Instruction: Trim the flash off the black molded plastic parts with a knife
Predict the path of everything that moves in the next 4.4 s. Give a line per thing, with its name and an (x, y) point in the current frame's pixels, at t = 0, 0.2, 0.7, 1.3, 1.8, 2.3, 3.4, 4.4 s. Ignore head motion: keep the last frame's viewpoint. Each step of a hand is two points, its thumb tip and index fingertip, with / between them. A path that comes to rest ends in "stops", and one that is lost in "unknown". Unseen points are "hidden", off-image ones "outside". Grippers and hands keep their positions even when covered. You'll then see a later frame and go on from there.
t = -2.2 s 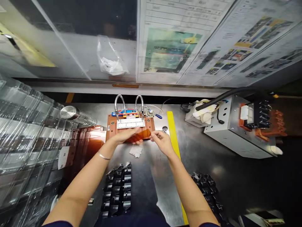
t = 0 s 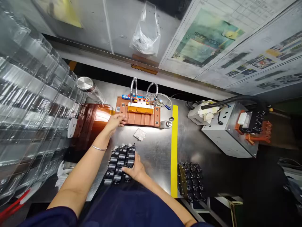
black molded plastic part: (136, 160) (137, 159) (139, 122) (141, 116) (140, 129) (120, 177) outside outside
left hand: (127, 116)/(126, 117) (124, 122)/(123, 124) (135, 124)/(138, 122) (136, 116)/(138, 115) (130, 133)/(126, 125) (93, 200)/(97, 208) (59, 168)/(63, 173) (61, 185)/(70, 175)

